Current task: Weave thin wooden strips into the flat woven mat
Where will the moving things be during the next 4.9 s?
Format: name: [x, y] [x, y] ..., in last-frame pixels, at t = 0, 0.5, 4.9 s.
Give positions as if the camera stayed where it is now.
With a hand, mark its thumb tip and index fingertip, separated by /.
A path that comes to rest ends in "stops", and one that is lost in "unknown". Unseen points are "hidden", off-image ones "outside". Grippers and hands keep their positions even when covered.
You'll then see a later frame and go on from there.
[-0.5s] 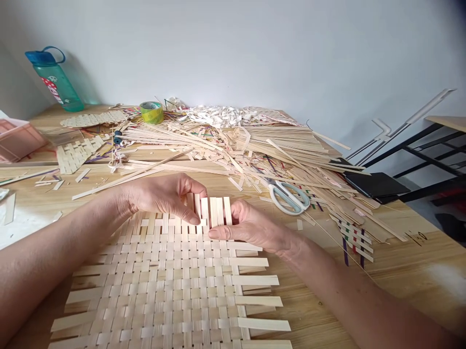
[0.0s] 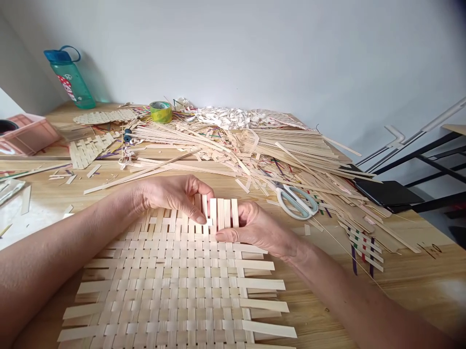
left hand: [205, 227]/[211, 217] [205, 228]/[212, 221] [214, 212]/[210, 217]
right hand: [215, 241]/[224, 236] [213, 241]/[227, 239] [216, 238]/[219, 246]

